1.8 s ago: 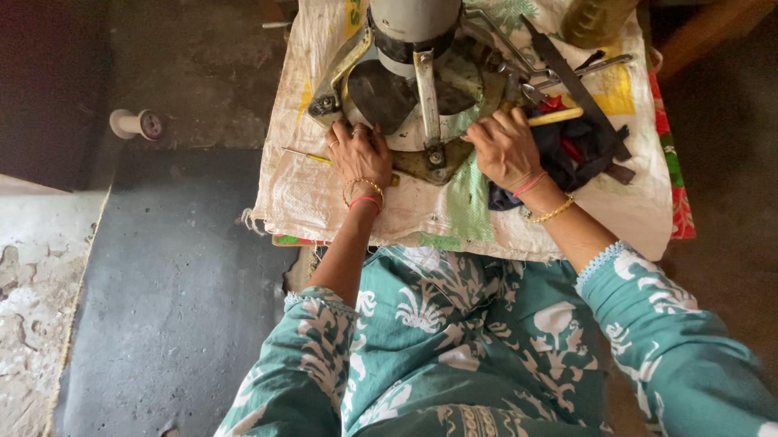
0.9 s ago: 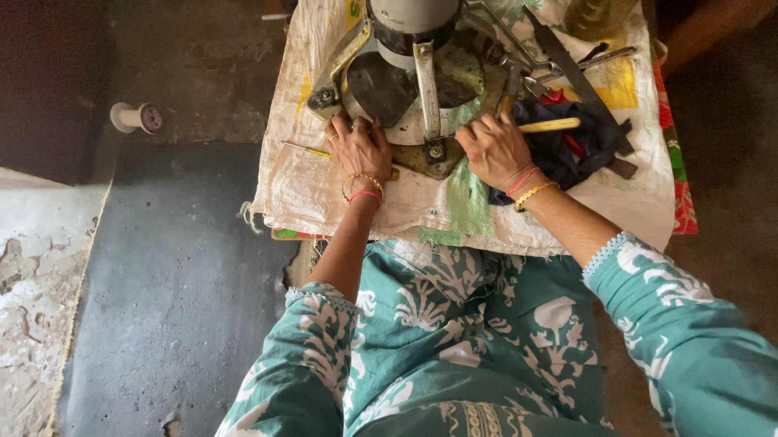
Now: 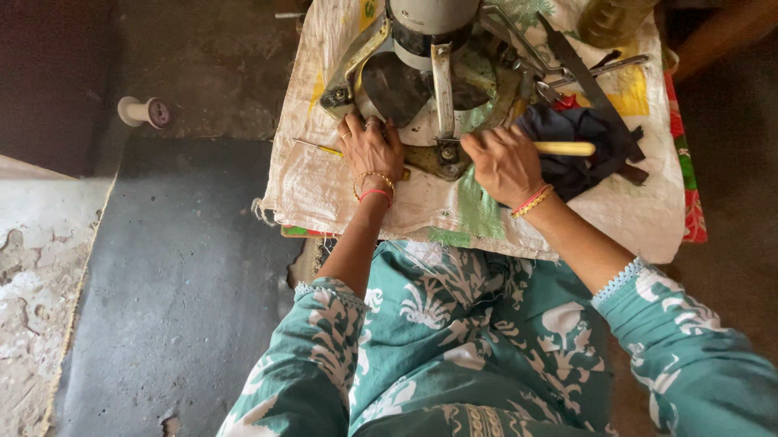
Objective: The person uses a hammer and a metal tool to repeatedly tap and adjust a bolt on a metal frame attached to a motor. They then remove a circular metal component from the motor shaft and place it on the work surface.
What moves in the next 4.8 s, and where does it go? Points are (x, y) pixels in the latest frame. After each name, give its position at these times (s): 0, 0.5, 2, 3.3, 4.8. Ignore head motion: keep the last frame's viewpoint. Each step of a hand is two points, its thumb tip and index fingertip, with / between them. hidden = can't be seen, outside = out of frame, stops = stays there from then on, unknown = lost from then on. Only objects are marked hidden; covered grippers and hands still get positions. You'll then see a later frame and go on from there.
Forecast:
knife with pale yellow handle: (520, 146) (501, 169) (449, 199) (455, 204) (463, 203)
left hand: (389, 120)/(379, 124) (389, 119)/(379, 124) (445, 160)/(443, 146) (449, 165)/(438, 144) (453, 159)/(446, 150)
right hand: (475, 144)/(470, 138) (451, 163)/(459, 163) (513, 110)/(518, 113) stops

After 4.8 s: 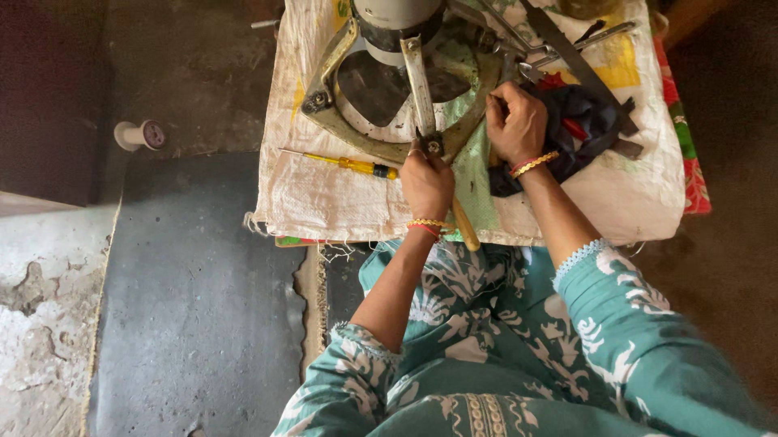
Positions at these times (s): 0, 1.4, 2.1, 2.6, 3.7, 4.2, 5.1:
knife with pale yellow handle: (447, 194) (469, 184) (488, 159) (479, 172) (489, 167) (481, 183) (491, 163)
left hand: (432, 151)/(425, 143) (399, 146)/(391, 129) (371, 140)/(361, 124) (374, 140)/(370, 133) stops
right hand: (489, 96)/(496, 98) (447, 164)/(442, 142) (469, 154)/(454, 133) (454, 158)/(443, 143) (470, 158)/(458, 136) (457, 176)/(447, 151) (470, 166)/(452, 142)

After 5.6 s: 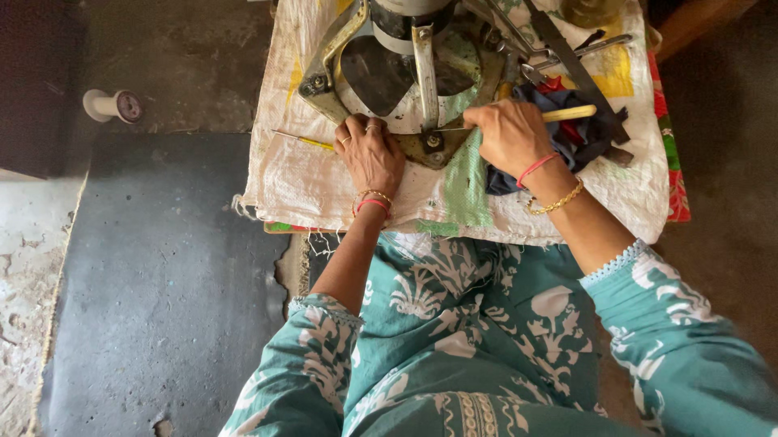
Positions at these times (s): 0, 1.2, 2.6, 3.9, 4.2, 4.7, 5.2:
knife with pale yellow handle: (517, 120) (427, 164) (443, 201) (435, 192) (431, 194) (453, 208) (468, 163)
left hand: (387, 132)/(382, 125) (412, 135)/(421, 146) (435, 159)/(425, 138) (429, 152)/(430, 137) (425, 155)/(429, 137) (447, 168)/(430, 144) (420, 150)/(413, 142)
right hand: (491, 128)/(471, 126) (420, 149)/(424, 150) (509, 89)/(516, 95) (510, 90)/(516, 96) (510, 89)/(515, 97) (508, 89)/(517, 96) (471, 173)/(455, 140)

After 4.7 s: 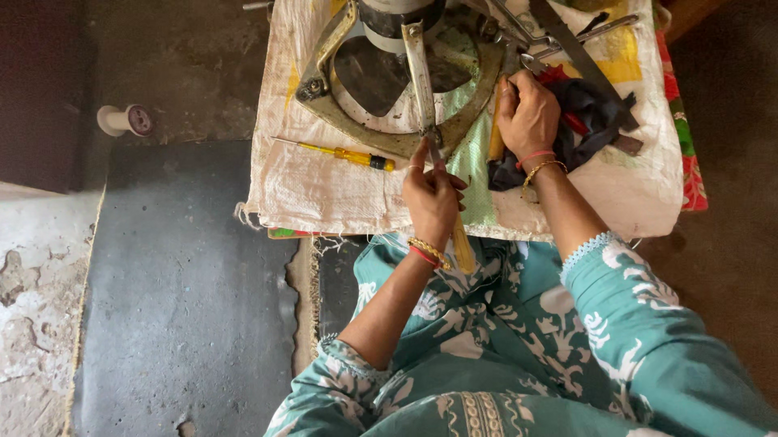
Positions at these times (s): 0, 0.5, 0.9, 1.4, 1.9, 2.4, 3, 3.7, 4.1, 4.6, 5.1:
knife with pale yellow handle: (450, 204) (461, 158) (497, 125) (455, 145) (503, 98) (510, 137) (513, 129) (506, 108) (503, 128) (511, 144) (503, 103)
left hand: (441, 164)/(424, 141) (413, 147)/(407, 139) (431, 153)/(390, 123) (416, 143)/(396, 127) (430, 151)/(400, 126) (431, 152)/(407, 125) (425, 158)/(416, 135) (421, 156)/(416, 133) (422, 154)/(415, 131) (417, 158)/(407, 134) (416, 158)/(407, 133)
right hand: (501, 80)/(511, 86) (464, 169)/(447, 136) (476, 129)/(462, 121) (424, 159)/(431, 161) (488, 117)/(467, 109) (503, 143)/(474, 136) (506, 133)/(479, 126) (489, 121)/(467, 119) (480, 130)/(466, 133) (488, 152)/(470, 142) (482, 111)/(470, 116)

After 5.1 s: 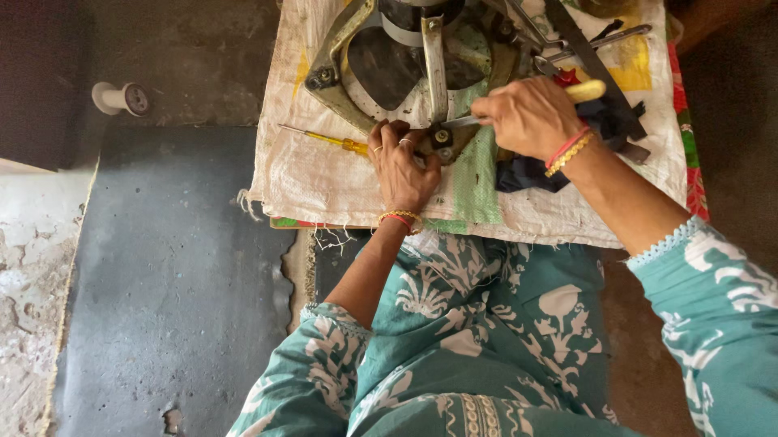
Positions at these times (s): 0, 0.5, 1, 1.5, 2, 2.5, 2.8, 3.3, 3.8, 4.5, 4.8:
knife with pale yellow handle: (523, 107) (503, 92) (522, 139) (518, 145) (512, 163) (589, 110) (652, 77) (612, 46) (601, 50) (529, 129) (461, 168)
left hand: (431, 157)/(423, 131) (429, 156)/(419, 129) (411, 152)/(397, 111) (423, 146)/(420, 130) (422, 150)/(424, 130) (425, 137)/(422, 129) (429, 141)/(423, 130) (430, 142)/(423, 133) (430, 142)/(423, 133) (414, 144)/(416, 129) (407, 144)/(407, 123)
right hand: (501, 113)/(488, 118) (468, 112)/(464, 106) (480, 137)/(481, 134) (479, 136)/(482, 129) (474, 156)/(475, 145) (569, 106)/(573, 89) (641, 67)/(650, 54) (621, 66)/(615, 52) (595, 72)/(602, 66) (546, 147)/(537, 134) (472, 188)/(460, 150)

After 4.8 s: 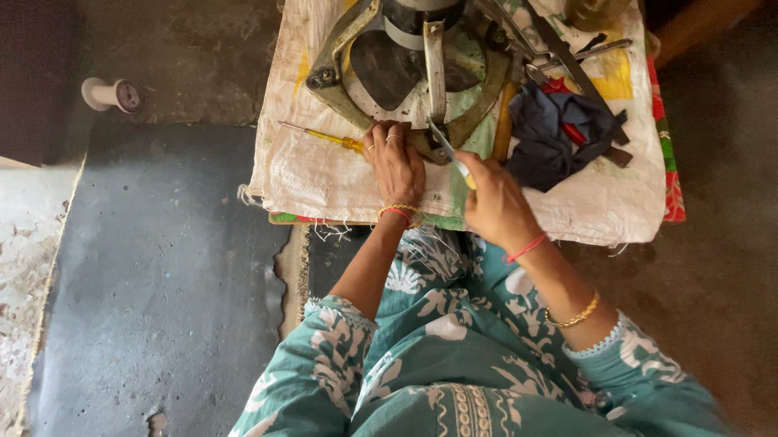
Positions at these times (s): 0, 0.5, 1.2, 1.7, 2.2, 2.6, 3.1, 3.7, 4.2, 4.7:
knife with pale yellow handle: (459, 166) (425, 183) (431, 188) (430, 190) (425, 192) (409, 201) (391, 189) (389, 188) (400, 194) (408, 186)
left hand: (407, 142)/(407, 122) (418, 162)/(418, 171) (431, 177)/(426, 164) (434, 179)/(427, 175) (430, 176)/(417, 158) (416, 189)/(411, 164) (393, 182)/(394, 145) (388, 178)/(391, 147) (399, 185)/(400, 153) (408, 186)/(407, 156)
right hand: (470, 186)/(459, 149) (445, 181)/(442, 178) (507, 94)/(510, 96) stops

